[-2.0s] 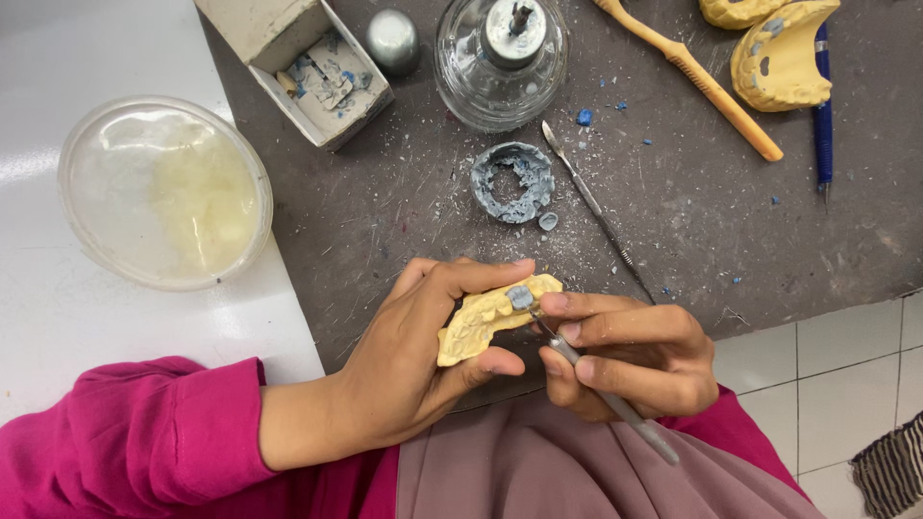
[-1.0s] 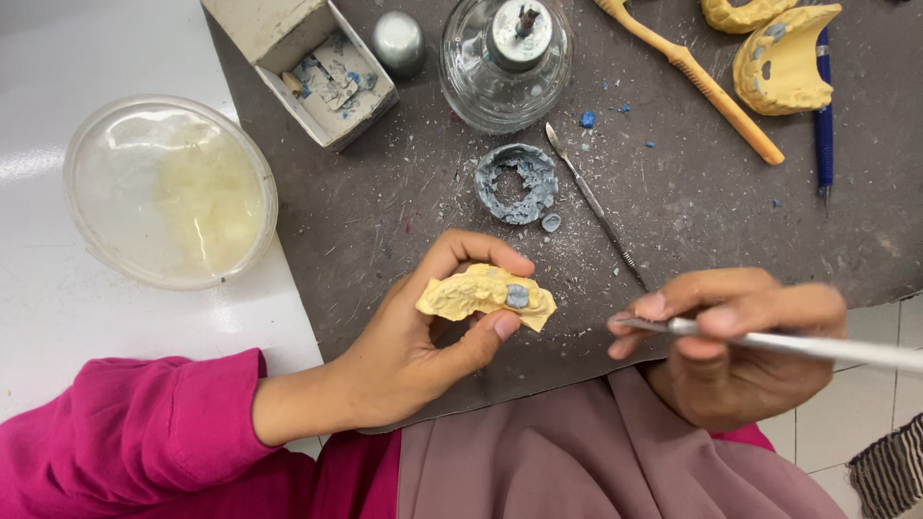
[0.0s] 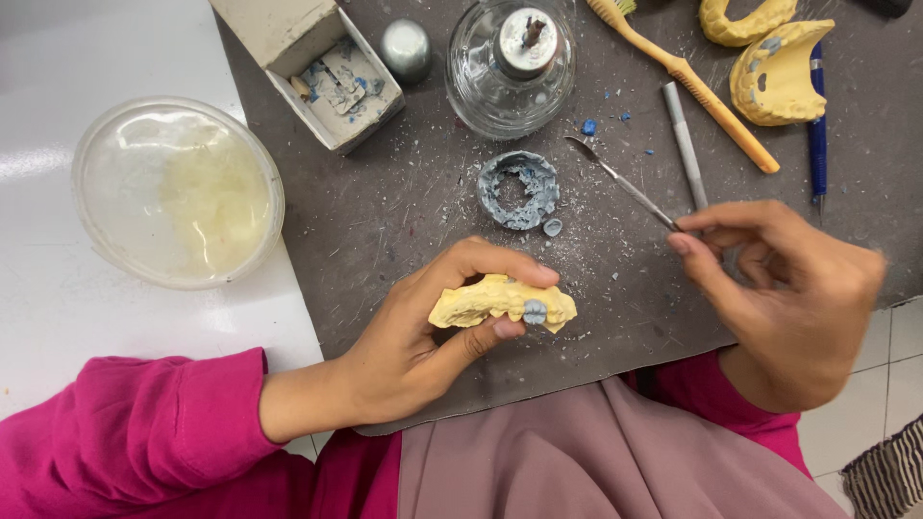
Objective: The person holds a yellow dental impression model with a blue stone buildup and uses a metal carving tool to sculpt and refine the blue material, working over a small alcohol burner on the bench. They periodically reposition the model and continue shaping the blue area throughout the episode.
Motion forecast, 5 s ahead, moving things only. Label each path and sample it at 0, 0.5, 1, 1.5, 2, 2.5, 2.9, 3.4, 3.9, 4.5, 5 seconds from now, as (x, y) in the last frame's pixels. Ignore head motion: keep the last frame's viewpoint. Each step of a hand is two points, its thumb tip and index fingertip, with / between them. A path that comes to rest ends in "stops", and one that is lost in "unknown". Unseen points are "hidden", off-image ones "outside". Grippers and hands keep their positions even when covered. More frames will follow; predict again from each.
yellow dental model with blue tooth: (502, 303) (546, 338) (509, 296) (507, 279) (501, 267) (500, 278) (505, 289) (510, 318) (506, 319) (502, 323) (495, 326)
thin double-ended metal wax carver: (658, 213) (854, 282) (662, 321) (674, 254) (666, 236) (657, 271) (669, 274) (636, 289) (628, 289) (623, 303) (612, 309)
left hand: (517, 328)/(537, 277) (561, 355)/(571, 307) (522, 308)/(554, 278) (519, 294)/(538, 260) (515, 280)/(533, 244) (518, 296)/(533, 258) (525, 318)/(529, 260) (520, 323)/(529, 281) (501, 314)/(523, 285) (504, 322)/(521, 286) (519, 336)/(508, 286)
right hand: (687, 245)/(711, 218) (784, 273)/(793, 266) (607, 352)/(634, 332) (619, 328)/(650, 286) (637, 299)/(649, 264) (591, 309)/(646, 292) (603, 305)/(653, 293) (582, 332)/(636, 323) (568, 328)/(626, 320) (563, 335)/(621, 330) (556, 336)/(614, 334)

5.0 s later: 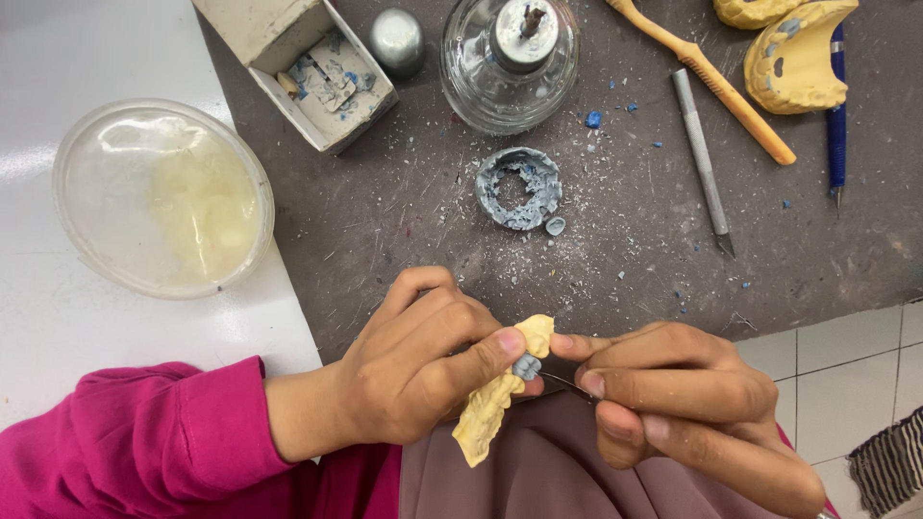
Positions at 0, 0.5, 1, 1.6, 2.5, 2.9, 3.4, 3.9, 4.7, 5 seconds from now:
yellow dental model with blue tooth: (500, 385) (488, 364) (486, 360) (485, 361) (486, 362) (486, 362) (482, 364) (494, 371) stops
thin double-ended metal wax carver: (707, 440) (690, 445) (691, 442) (694, 443) (698, 444) (700, 447) (700, 449) (720, 457) (713, 448) (711, 445)
left hand: (532, 391)/(516, 338) (534, 395)/(489, 322) (530, 386)/(484, 315) (529, 388)/(486, 315) (532, 390)/(488, 319) (530, 394)/(485, 318) (526, 393)/(482, 320) (525, 383)/(510, 331) (515, 367)/(517, 331) (516, 364)/(518, 328)
right hand: (584, 398)/(672, 410) (567, 379)/(655, 396) (566, 368)/(640, 383) (562, 368)/(635, 382) (566, 368)/(642, 384) (559, 369)/(628, 378) (563, 366)/(638, 387) (592, 397)/(677, 396) (587, 382)/(664, 393) (585, 383)/(665, 386)

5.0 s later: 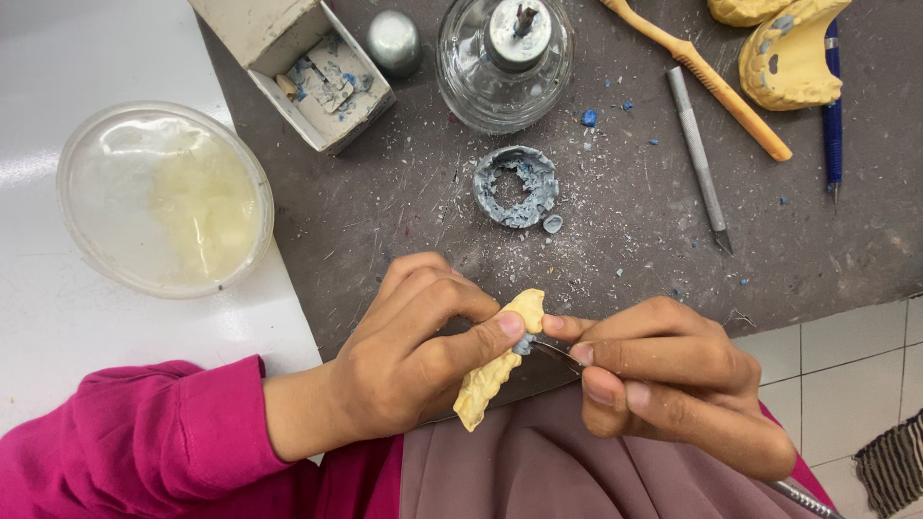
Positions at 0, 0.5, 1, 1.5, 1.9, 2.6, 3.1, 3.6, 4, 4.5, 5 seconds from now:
yellow dental model with blue tooth: (498, 360) (495, 358) (494, 356) (493, 355) (492, 350) (486, 346) (480, 348) (470, 291) (473, 281) (476, 283) (492, 293)
silver craft knife: (699, 160) (699, 160) (699, 160) (699, 160) (699, 160) (699, 160) (699, 160) (699, 160) (700, 133) (716, 140) (789, 247)
thin double-ended metal wax carver: (699, 431) (700, 428) (697, 430) (695, 427) (707, 426) (688, 434) (671, 435) (732, 297) (622, 199) stops
left hand: (515, 358)/(517, 323) (510, 356)/(515, 317) (510, 353)/(513, 316) (508, 353)/(514, 315) (522, 364)/(502, 306) (530, 362)/(484, 309) (526, 370)/(482, 305) (494, 320)/(491, 259) (499, 315)/(513, 253) (460, 277)/(537, 258) (482, 273)/(550, 310)
right hand: (581, 375)/(656, 377) (580, 367)/(650, 374) (582, 363)/(651, 374) (579, 364)/(649, 372) (589, 359)/(668, 369) (558, 359)/(638, 380) (549, 364)/(623, 378) (631, 319)/(650, 266) (682, 207)/(708, 152) (739, 158)/(779, 147) (698, 285)/(757, 231)

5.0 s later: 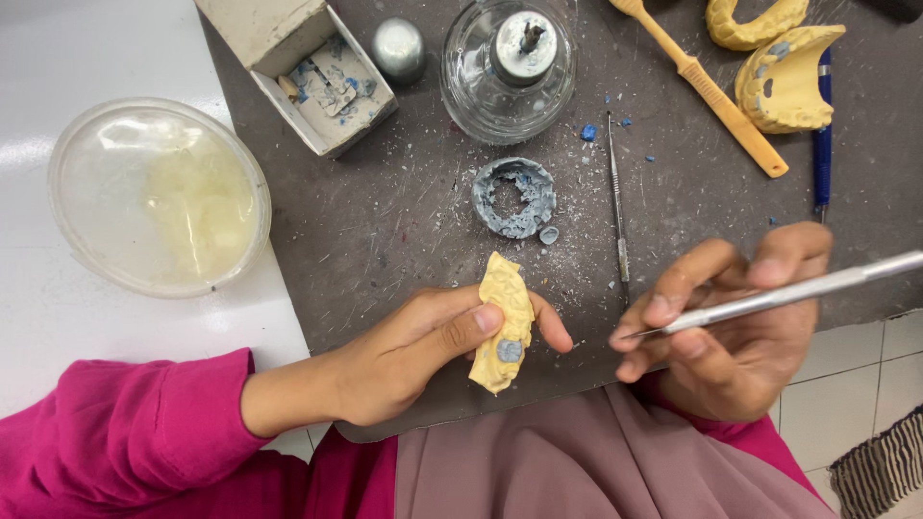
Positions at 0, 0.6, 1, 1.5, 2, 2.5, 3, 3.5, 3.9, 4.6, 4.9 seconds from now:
yellow dental model with blue tooth: (502, 323) (462, 423) (548, 447) (573, 432) (549, 426) (546, 426) (543, 422) (542, 422) (541, 421) (523, 411) (520, 408)
silver craft knife: (779, 297) (787, 420) outside (749, 486) (715, 475) (711, 470) (705, 466) (706, 466) (704, 464) (696, 461) (690, 459)
left hand: (495, 306)/(555, 339) (464, 436)/(475, 370) (568, 469)/(534, 424) (607, 446)/(544, 418) (585, 439)/(520, 410) (585, 441)/(518, 411) (579, 437)/(517, 406) (577, 432)/(517, 409) (578, 434)/(516, 406) (561, 447)/(505, 381) (562, 441)/(502, 381)
right hand: (694, 323)/(749, 274) (665, 402)/(735, 380) (654, 484)/(723, 476) (631, 438)/(712, 452) (609, 443)/(684, 446) (604, 445)/(673, 443) (599, 440)/(665, 441) (597, 437)/(667, 441) (597, 435)/(663, 435) (593, 425)/(659, 429) (586, 426)/(642, 428)

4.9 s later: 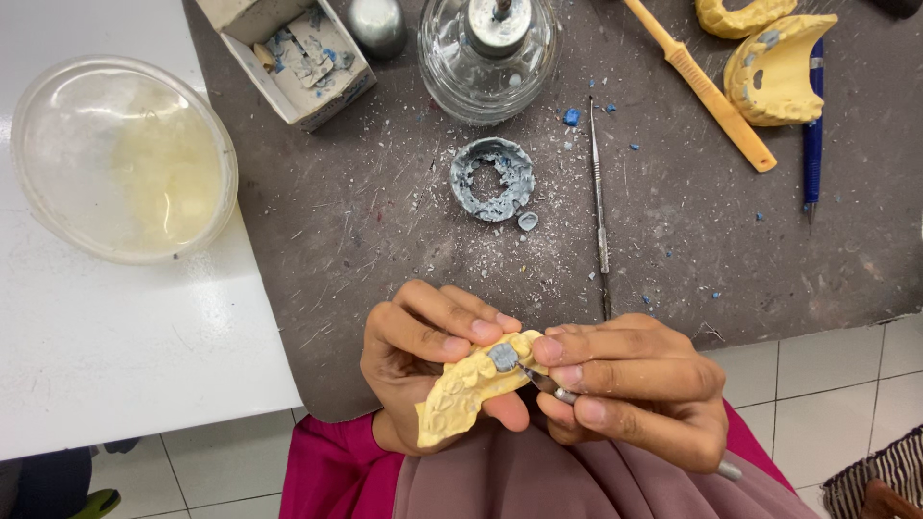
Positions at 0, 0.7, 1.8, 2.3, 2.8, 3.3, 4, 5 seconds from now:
yellow dental model with blue tooth: (475, 379) (471, 377) (462, 373) (461, 370) (473, 362) (510, 345) (533, 387) (522, 381)
silver craft knife: (630, 421) (627, 417) (623, 416) (622, 415) (610, 418) (631, 398) (629, 427) (624, 421)
left hand: (516, 415)/(457, 350) (513, 412)/(457, 346) (506, 410)/(451, 336) (503, 406)/(451, 335) (511, 383)/(442, 344) (491, 430)/(478, 317) (542, 457)/(488, 380) (529, 450)/(480, 371)
right hand: (542, 400)/(596, 400) (534, 388)/(591, 392) (528, 385)/(589, 395) (526, 387)/(581, 391) (528, 383)/(590, 402) (566, 368)/(644, 372) (561, 412)/(640, 427) (558, 404)/(633, 413)

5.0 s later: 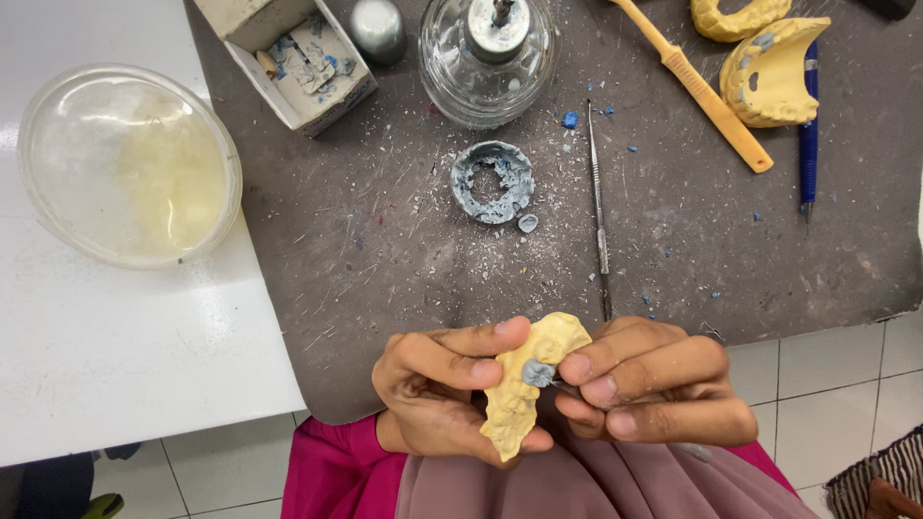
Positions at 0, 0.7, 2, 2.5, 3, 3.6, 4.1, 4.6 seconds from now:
yellow dental model with blue tooth: (526, 381) (525, 374) (523, 374) (518, 372) (515, 373) (512, 373) (504, 369) (467, 381)
silver craft knife: (629, 418) (628, 418) (623, 414) (630, 411) (633, 412) (636, 409) (640, 408) (678, 387)
left hand: (534, 449)/(485, 370) (534, 448)/(483, 357) (538, 445)/(478, 361) (527, 445)/(476, 360) (529, 439)/(473, 365) (528, 431)/(479, 369) (519, 408)/(478, 367) (501, 386)/(466, 330)
right hand: (563, 402)/(638, 410) (562, 398)/(638, 412) (545, 397)/(617, 403) (561, 397)/(627, 398) (563, 399)/(635, 400) (567, 397)/(641, 396) (572, 398)/(648, 391) (649, 387)/(686, 347)

